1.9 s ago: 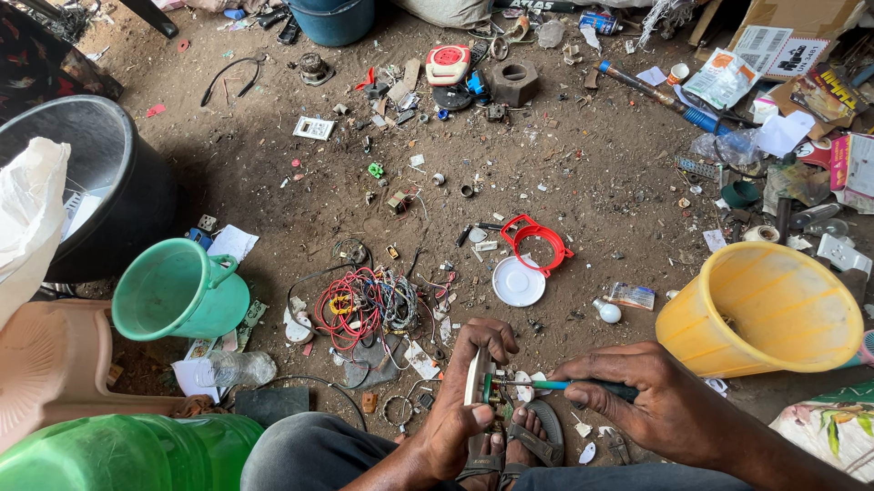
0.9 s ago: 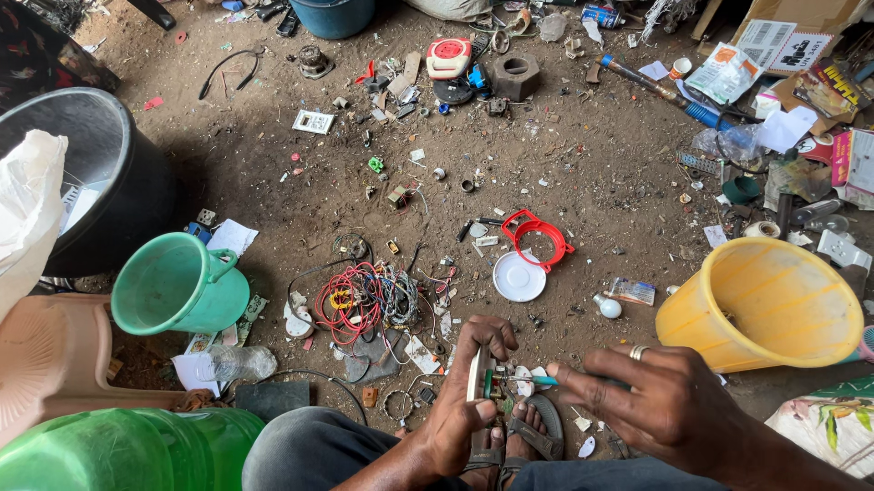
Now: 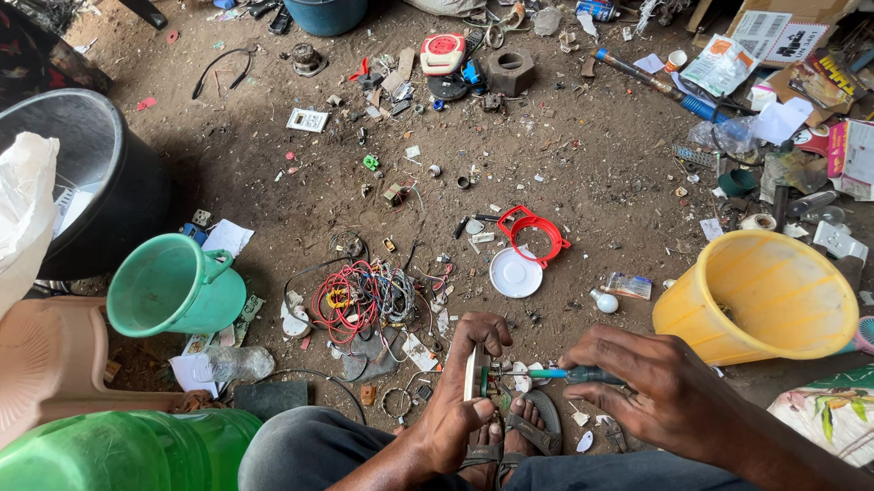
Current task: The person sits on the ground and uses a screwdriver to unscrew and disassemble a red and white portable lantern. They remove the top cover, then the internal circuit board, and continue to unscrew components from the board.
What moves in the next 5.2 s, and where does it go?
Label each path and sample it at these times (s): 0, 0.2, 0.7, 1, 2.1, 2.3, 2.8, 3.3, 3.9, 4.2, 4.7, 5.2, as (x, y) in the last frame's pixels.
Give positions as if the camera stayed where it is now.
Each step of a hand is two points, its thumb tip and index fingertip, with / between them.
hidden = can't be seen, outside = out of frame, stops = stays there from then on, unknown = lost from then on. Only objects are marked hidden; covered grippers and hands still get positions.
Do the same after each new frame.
white round lantern plate with green circuit board: (477, 375) (478, 377) (478, 374) (476, 374) (516, 397) (525, 400) (508, 384) (487, 367) (490, 370) (467, 355) (468, 350) (476, 368)
teal-handled screwdriver: (563, 374) (563, 376) (563, 375) (562, 376) (543, 387) (540, 389) (564, 353) (553, 344) (559, 358) (574, 330) (567, 331) (574, 369)
left hand: (488, 406)/(500, 348) (490, 410)/(503, 349) (492, 411)/(502, 349) (491, 411)/(498, 351) (484, 348)/(536, 338) (495, 347)/(537, 342) (482, 355)/(520, 324) (459, 337)/(498, 310) (463, 339)/(502, 316) (448, 331)/(471, 299) (449, 326)/(470, 295) (458, 337)/(489, 314)
right hand: (580, 399)/(573, 364) (577, 393)/(571, 366) (578, 398)/(572, 363) (573, 394)/(565, 362) (543, 404)/(536, 372) (543, 403)/(535, 369) (549, 370)/(548, 349) (541, 362)/(525, 335) (547, 373)/(543, 355) (559, 343)/(565, 329) (561, 350)/(545, 318) (586, 393)/(565, 353)

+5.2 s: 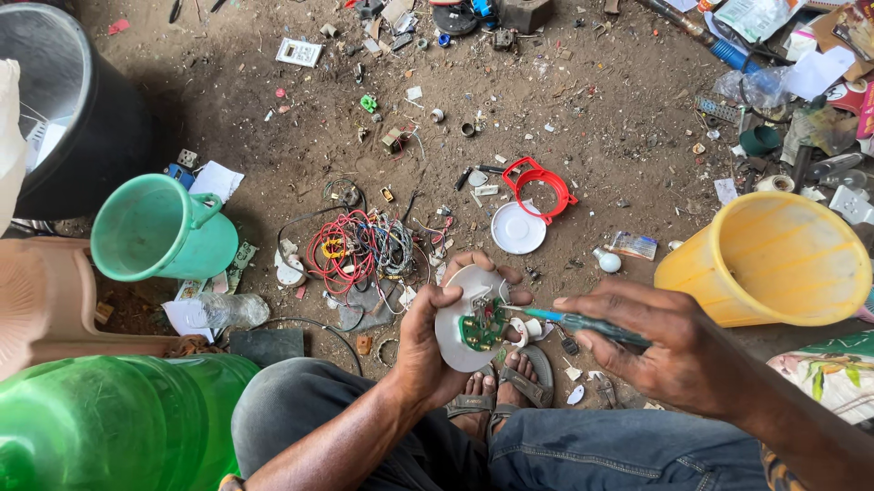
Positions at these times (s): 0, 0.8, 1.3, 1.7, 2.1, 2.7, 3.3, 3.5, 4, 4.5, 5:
white round lantern plate with green circuit board: (472, 319) (471, 323) (473, 322) (475, 325) (475, 327) (480, 326) (481, 331) (487, 335) (506, 341) (512, 355) (514, 353)
teal-handled screwdriver: (574, 322) (561, 326) (558, 326) (555, 324) (556, 324) (561, 326) (558, 326) (557, 326) (551, 339) (545, 347) (543, 355)
left hand: (454, 288)/(487, 264) (473, 323)/(491, 275) (478, 319)/(492, 290) (474, 311)/(493, 288) (474, 311)/(493, 288) (479, 304)/(497, 288) (477, 303)/(496, 287) (475, 300)/(499, 288) (510, 357)/(519, 301) (510, 326)/(529, 300) (505, 309)/(534, 283)
right hand: (585, 346)/(566, 306) (577, 339)/(560, 316) (581, 353)/(560, 317) (593, 359)/(560, 314) (585, 355)/(569, 321) (581, 352)/(570, 312) (594, 356)/(565, 315) (596, 353)/(564, 315) (539, 362)/(532, 327) (540, 365)/(528, 327) (548, 368)/(540, 332)

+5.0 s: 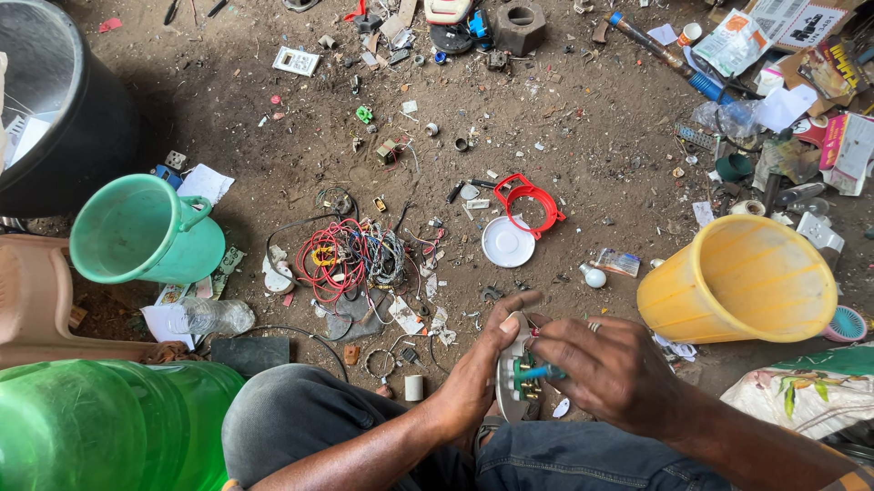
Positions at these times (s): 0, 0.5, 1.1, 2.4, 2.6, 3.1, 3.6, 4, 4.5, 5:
white round lantern plate with green circuit board: (515, 368) (517, 374) (528, 363) (498, 313) stops
teal-handled screwdriver: (544, 371) (552, 350) (560, 341) (578, 345) (578, 343) (572, 342) (576, 345) (577, 343) (576, 344) (570, 348)
left hand: (508, 323)/(533, 298) (512, 323)/(526, 289) (525, 349)/(534, 307) (502, 324)/(496, 270) (504, 329)/(495, 265) (506, 324)/(499, 265) (501, 325)/(496, 269) stops
right hand: (548, 383)/(541, 347) (543, 371)/(539, 340) (547, 365)/(545, 334) (604, 376)/(590, 336) (603, 374)/(591, 334) (606, 378)/(581, 337) (593, 369)/(583, 333) (591, 365)/(588, 331) (595, 370)/(588, 333) (576, 376)/(572, 331)

